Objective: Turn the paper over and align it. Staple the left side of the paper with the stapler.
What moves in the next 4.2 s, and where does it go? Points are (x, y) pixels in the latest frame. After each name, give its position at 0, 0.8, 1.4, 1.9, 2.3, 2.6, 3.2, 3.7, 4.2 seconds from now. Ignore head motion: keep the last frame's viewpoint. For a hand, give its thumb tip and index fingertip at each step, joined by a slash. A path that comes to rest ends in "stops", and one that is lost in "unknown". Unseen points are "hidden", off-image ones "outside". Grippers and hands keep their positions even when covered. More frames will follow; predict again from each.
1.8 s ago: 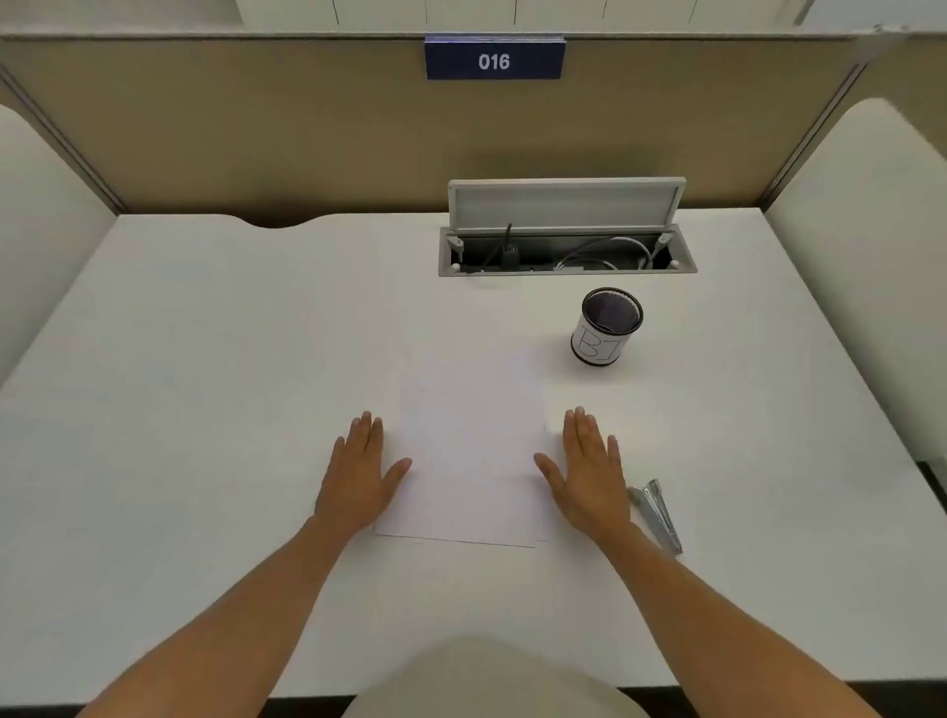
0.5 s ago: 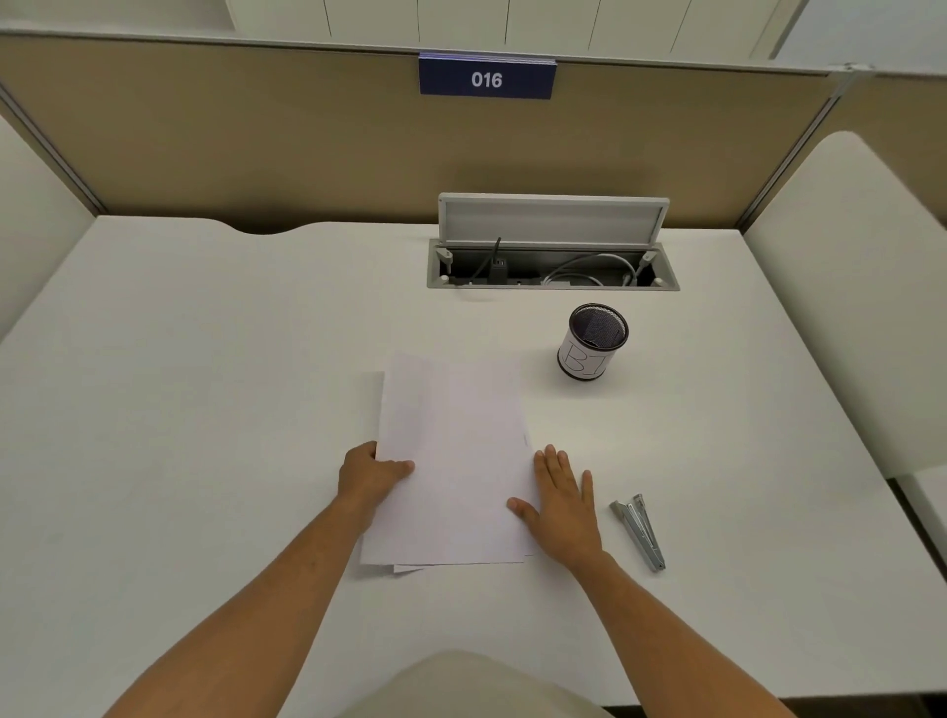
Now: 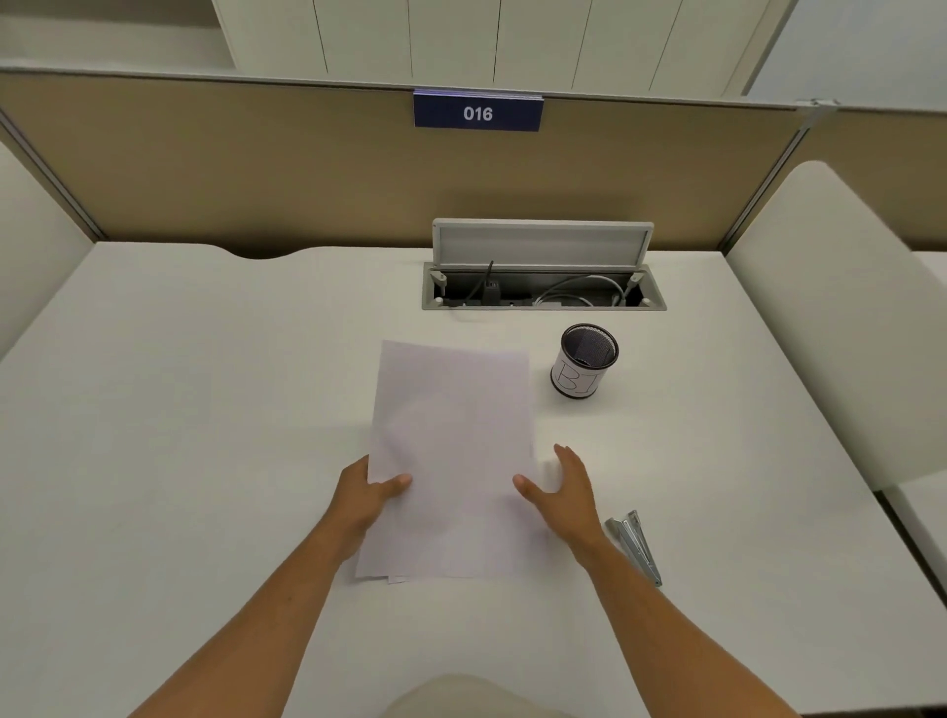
stack of printed white paper: (453, 462) (471, 347) (488, 466) (489, 475) (488, 475) (489, 474) (464, 479) (453, 485) (452, 488)
silver metal stapler: (636, 546) (636, 546) (636, 546) (636, 546) (627, 534) (620, 528) (539, 524) (514, 559) (509, 569)
left hand: (411, 476)/(404, 458) (379, 398)/(387, 394) (409, 493)/(401, 459) (408, 509)/(395, 479) (427, 539)/(423, 495) (425, 538)/(423, 494) (438, 560)/(411, 523) (436, 570)/(414, 553) (458, 593)/(455, 544)
right hand: (516, 476)/(557, 445) (546, 360)/(528, 347) (494, 537)/(484, 519) (518, 542)/(507, 511) (605, 546)/(636, 522) (609, 529)/(633, 508) (544, 519)/(560, 511) (514, 546)/(526, 541) (505, 568)/(532, 528)

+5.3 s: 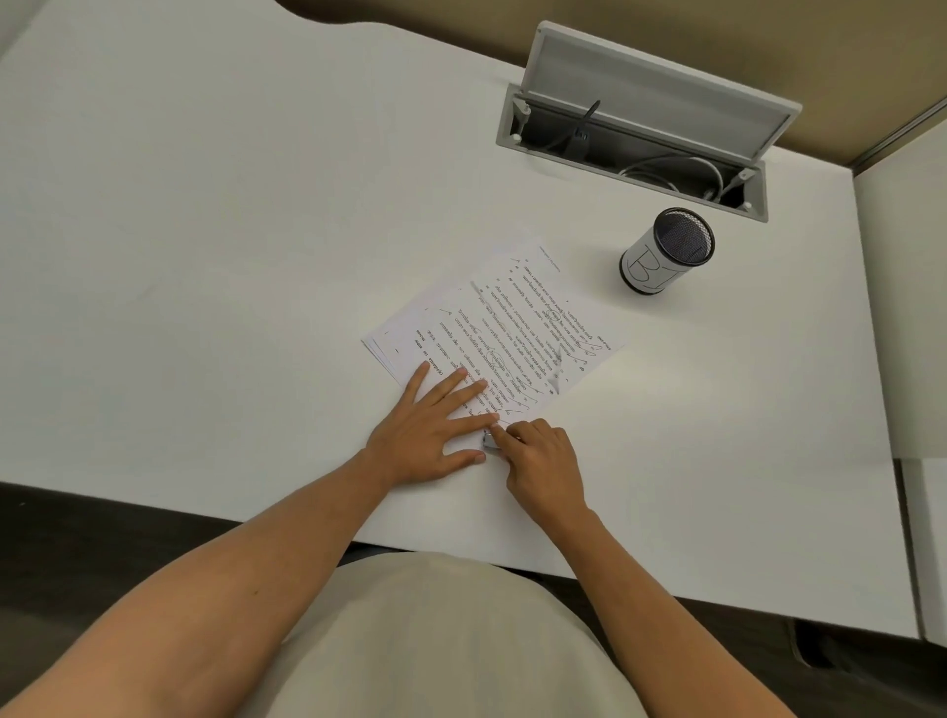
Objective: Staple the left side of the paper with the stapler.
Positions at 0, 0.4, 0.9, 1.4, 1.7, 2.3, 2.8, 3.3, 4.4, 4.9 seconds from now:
right hand: (521, 458)/(500, 430) (511, 454)/(499, 443) (493, 436)/(504, 435) (508, 447)/(511, 435) (503, 453)/(501, 439) (501, 452)/(496, 440) (501, 454)/(495, 441) (499, 451)/(495, 441) (501, 456)/(495, 441) (497, 447)/(491, 438)

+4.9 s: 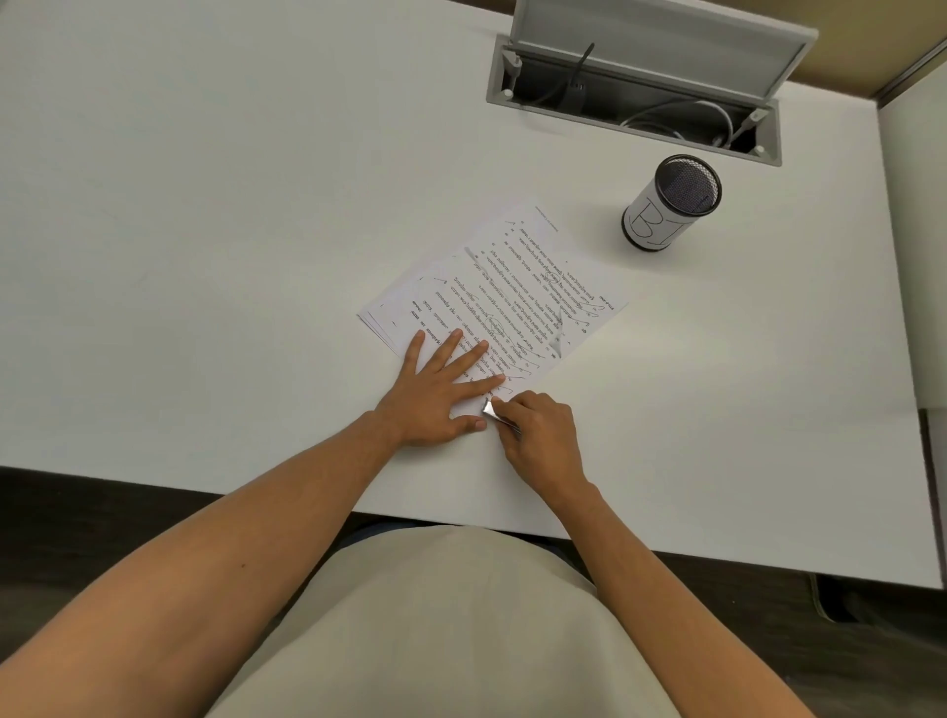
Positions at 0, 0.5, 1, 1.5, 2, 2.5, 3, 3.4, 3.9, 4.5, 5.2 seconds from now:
right hand: (499, 415)/(493, 406) (505, 423)/(497, 409) (516, 428)/(505, 412) (502, 419)/(497, 402) (500, 422)/(493, 406) (500, 420)/(494, 402) (502, 423)/(493, 409) (499, 416)/(494, 400) (498, 423)/(493, 410) (504, 434)/(494, 422) (502, 412)/(498, 396)

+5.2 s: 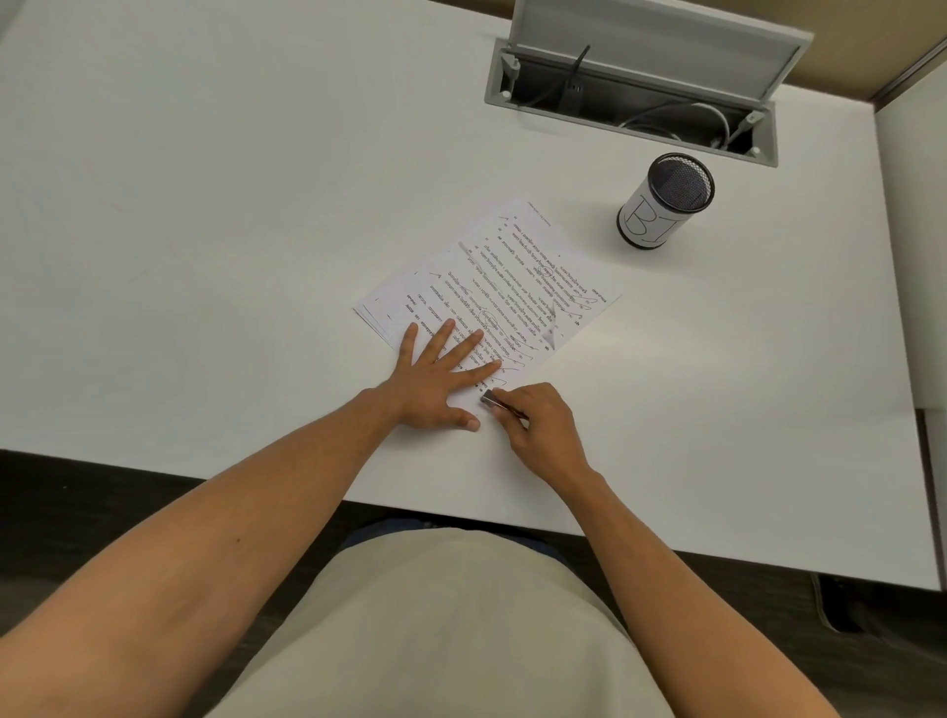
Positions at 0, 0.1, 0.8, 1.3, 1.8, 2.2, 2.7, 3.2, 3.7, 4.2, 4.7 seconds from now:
silver metal stapler: (506, 409) (505, 408) (503, 398) (509, 396) (513, 402) (499, 410) (497, 405) (494, 408) (487, 424) (553, 382) (581, 376)
left hand: (483, 421)/(495, 354) (482, 422)/(495, 355) (483, 422)/(486, 342) (482, 422)/(491, 347) (483, 418)/(494, 352) (479, 405)/(495, 350) (476, 377)/(491, 341) (477, 375)/(490, 339) (477, 375)/(489, 338) (478, 376)/(490, 340) (482, 392)/(487, 341)
right hand: (495, 405)/(491, 389) (490, 402)/(487, 391) (498, 387)/(497, 392) (503, 381)/(504, 391) (500, 405)/(499, 389) (501, 414)/(494, 403) (494, 413)/(494, 403) (493, 410)/(490, 408) (500, 424)/(489, 425) (547, 381)/(547, 367) (585, 375)/(581, 372)

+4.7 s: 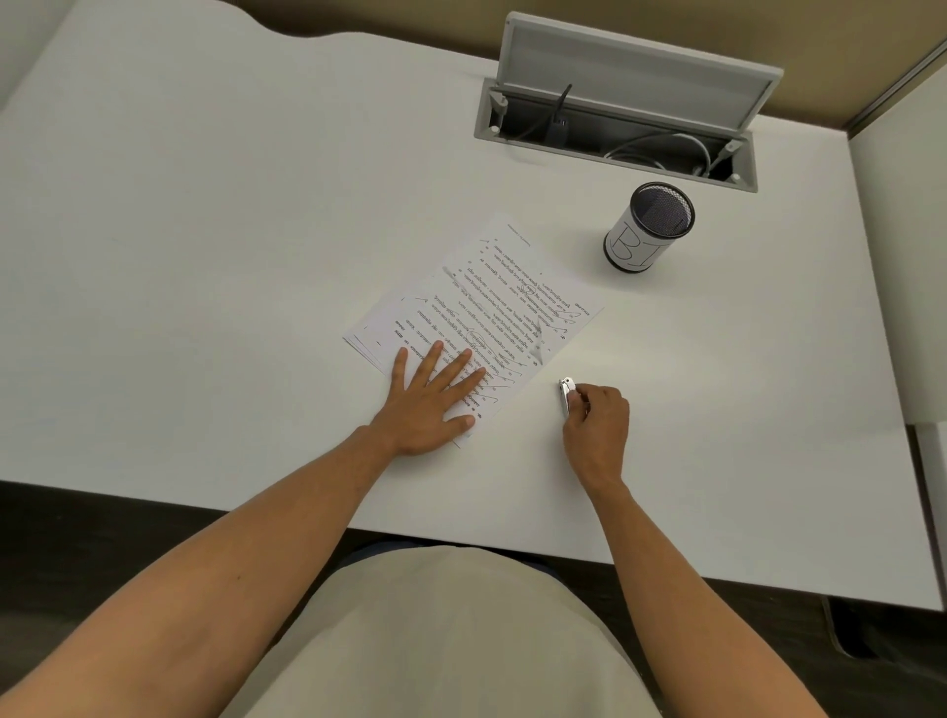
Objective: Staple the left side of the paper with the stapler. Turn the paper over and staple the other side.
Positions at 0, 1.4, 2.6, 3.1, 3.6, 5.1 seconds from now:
stack of printed white paper: (472, 324) (478, 315) (497, 349) (510, 358) (553, 389) (581, 385)
silver metal stapler: (571, 397) hidden (577, 415) (623, 406) (547, 366) (503, 365)
left hand: (473, 414)/(479, 364) (456, 359)/(472, 354) (399, 325)/(399, 319) (418, 334)/(415, 326) (458, 351)/(466, 347) (477, 352)/(476, 343)
right hand: (575, 396)/(572, 392) (509, 371)/(507, 351) (564, 416)/(588, 393) (615, 416)/(635, 390) (552, 372)/(549, 350) (492, 368)/(494, 350)

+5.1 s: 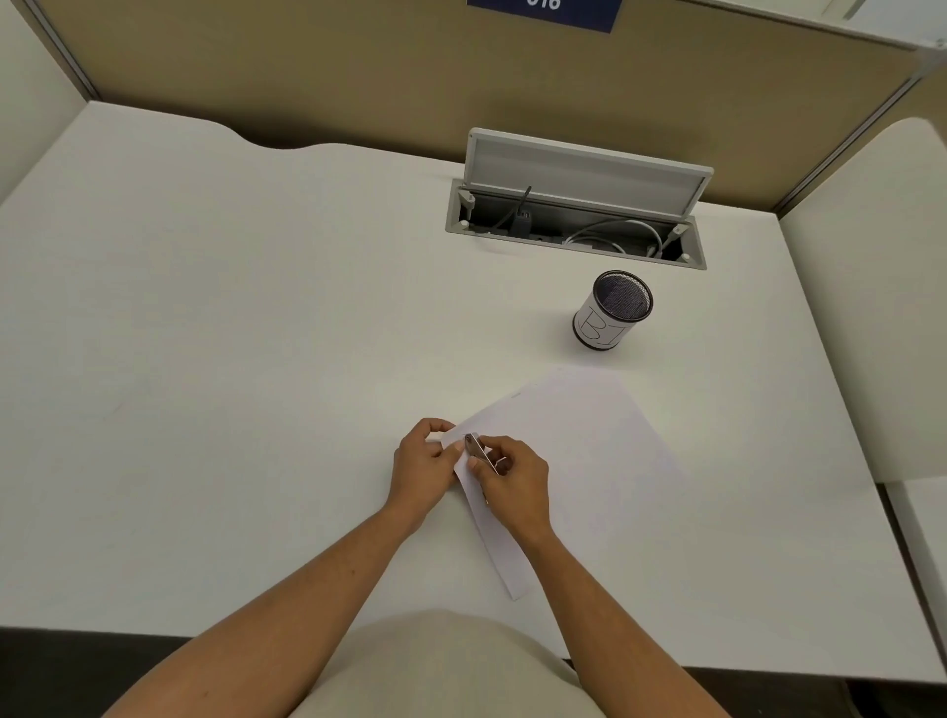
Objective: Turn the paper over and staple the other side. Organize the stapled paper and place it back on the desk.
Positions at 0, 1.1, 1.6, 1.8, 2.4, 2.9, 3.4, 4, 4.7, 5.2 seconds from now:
stack of printed white paper: (562, 471) (561, 467) (565, 469) (564, 469) (560, 471) (554, 465) (556, 469) (515, 481) (502, 501) (503, 501)
silver metal stapler: (484, 454) (485, 456) (486, 450) (490, 452) (487, 449) (493, 450) (510, 447) (601, 456) (575, 393) (586, 396)
left hand: (457, 442)/(456, 434) (454, 437)/(458, 449) (455, 436)/(458, 447) (454, 435)/(457, 447) (454, 427)/(457, 436) (437, 431)/(439, 438) (439, 436)/(441, 434) (417, 411)/(422, 411) (434, 389)/(438, 387) (439, 391)/(439, 387)
right hand: (473, 458)/(475, 439) (473, 459)/(479, 444) (480, 451)/(480, 445) (484, 452)/(482, 446) (482, 445)/(480, 443) (489, 448)/(492, 442) (504, 446)/(510, 435) (597, 446)/(602, 447) (583, 403)/(576, 388) (503, 397)/(510, 388)

